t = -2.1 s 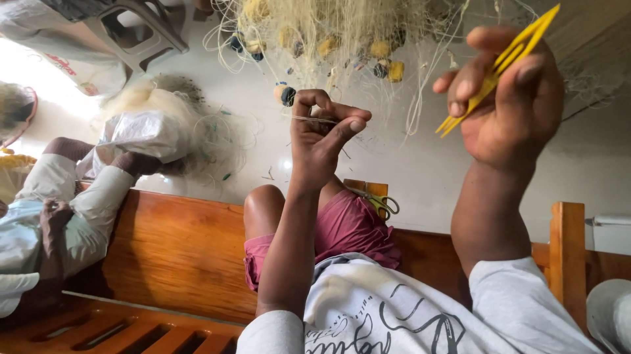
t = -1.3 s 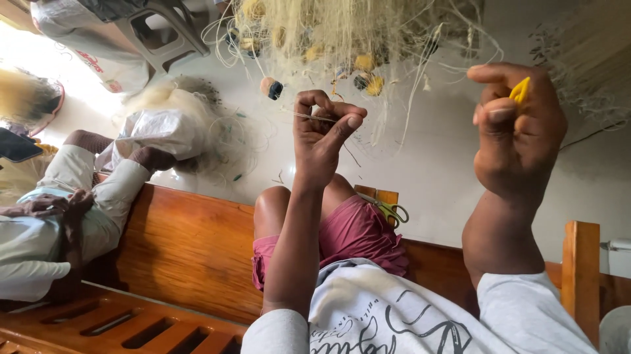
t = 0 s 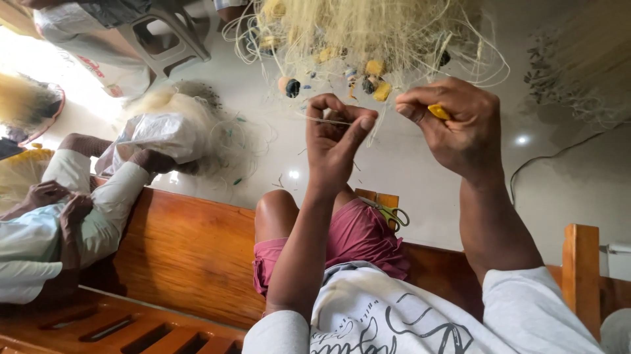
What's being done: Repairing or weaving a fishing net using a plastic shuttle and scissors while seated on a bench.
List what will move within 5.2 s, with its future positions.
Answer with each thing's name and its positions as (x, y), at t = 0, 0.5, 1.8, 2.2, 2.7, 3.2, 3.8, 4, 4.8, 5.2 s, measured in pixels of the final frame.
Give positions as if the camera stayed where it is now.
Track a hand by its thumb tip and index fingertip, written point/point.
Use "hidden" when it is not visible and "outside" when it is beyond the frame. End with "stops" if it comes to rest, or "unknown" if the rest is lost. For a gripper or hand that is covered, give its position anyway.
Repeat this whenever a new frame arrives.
yellow plastic netting shuttle: (439, 112) (475, 90) (456, 108) (435, 113) (448, 108) (443, 107) (443, 115) (448, 115) (432, 71) (378, 91)
left hand: (369, 119)/(341, 108) (331, 96)/(318, 75) (371, 118)/(363, 114) (374, 120)/(363, 117) (383, 106)/(365, 113) (380, 106)/(361, 113) (380, 108)/(359, 117) (374, 107)/(353, 118) (373, 105)/(345, 116) (381, 106)/(359, 110)
right hand: (398, 100)/(398, 102) (425, 83)/(427, 79) (407, 103)/(408, 99) (395, 106)/(397, 107) (408, 102)/(411, 104) (406, 98)/(408, 102) (399, 105)/(403, 108) (404, 124)/(401, 97) (402, 69)/(404, 64) (379, 107)/(365, 73)

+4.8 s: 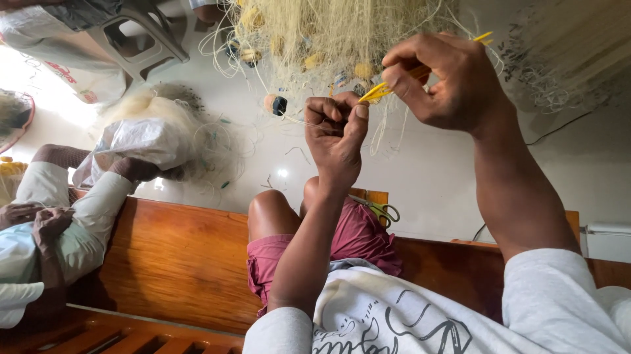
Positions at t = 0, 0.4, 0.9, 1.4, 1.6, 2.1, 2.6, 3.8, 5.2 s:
yellow plastic netting shuttle: (419, 72) (366, 95) (392, 181) (396, 98) (386, 99) (493, 204) (405, 157) (421, 90) (516, 209)
left hand: (361, 108)/(333, 120) (369, 109)/(346, 113) (360, 92)/(341, 103) (357, 100)/(332, 109) (366, 103)/(340, 112) (361, 107)/(337, 117) (358, 108)/(332, 115) (308, 102)/(303, 110) (343, 112)/(338, 123)
right hand: (388, 71)/(390, 66) (367, 112)/(352, 77) (379, 224)/(365, 218) (409, 101)/(401, 94) (397, 105)/(393, 93) (505, 228)/(500, 210) (408, 158)/(395, 149) (385, 97)/(380, 88) (509, 219)/(501, 201)

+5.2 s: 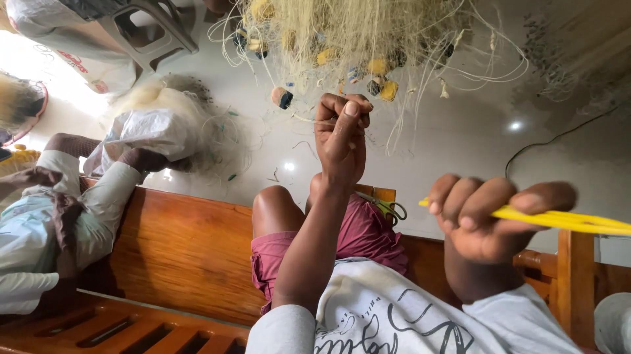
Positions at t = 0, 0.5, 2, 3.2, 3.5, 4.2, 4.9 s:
yellow plastic netting shuttle: (532, 215) (436, 177) (447, 86) (534, 101) (550, 139) (422, 179) (427, 78)
left hand: (353, 109)/(348, 120) (372, 98)/(342, 113) (336, 132)/(355, 123) (337, 119)/(359, 105) (337, 111)/(352, 101) (336, 128)/(330, 137) (326, 116)/(332, 132)
right hand: (524, 226)/(516, 207) (431, 191)/(427, 184) (424, 103)/(400, 106) outside/(624, 55) (559, 150)/(509, 153) (393, 201)/(373, 205) (380, 100)/(371, 96)

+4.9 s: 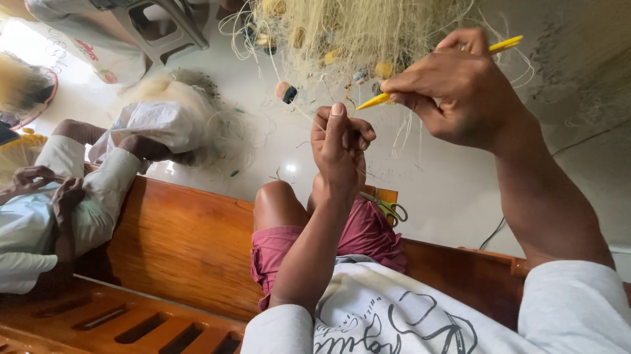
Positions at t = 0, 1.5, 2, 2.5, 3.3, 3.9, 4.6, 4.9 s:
yellow plastic netting shuttle: (439, 74) hidden hidden hidden (462, 147) (392, 209) (427, 99) (387, 108)
left hand: (338, 108)/(343, 124) (350, 118)/(362, 110) (351, 112)/(362, 105) (342, 116)/(350, 113) (325, 116)/(331, 113) (356, 127)/(334, 119) (333, 140)/(346, 129) (323, 125)/(351, 125)

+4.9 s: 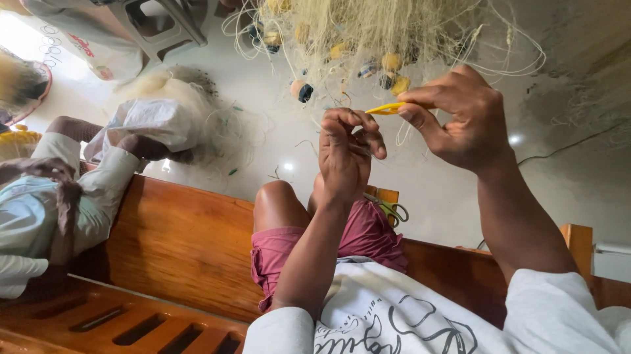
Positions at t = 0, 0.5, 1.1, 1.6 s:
yellow plastic netting shuttle: (392, 108) (413, 153) (432, 231) (569, 229)
pale nylon fishing net with floats: (355, 39) (368, 33) (360, 33) (357, 31)
left hand: (327, 125)/(355, 125) (339, 129)/(381, 121) (374, 121)/(359, 114) (371, 114)/(355, 116)
right hand: (400, 109)/(403, 97) (414, 169)/(411, 174) (425, 237)/(408, 220) (583, 267)/(575, 257)

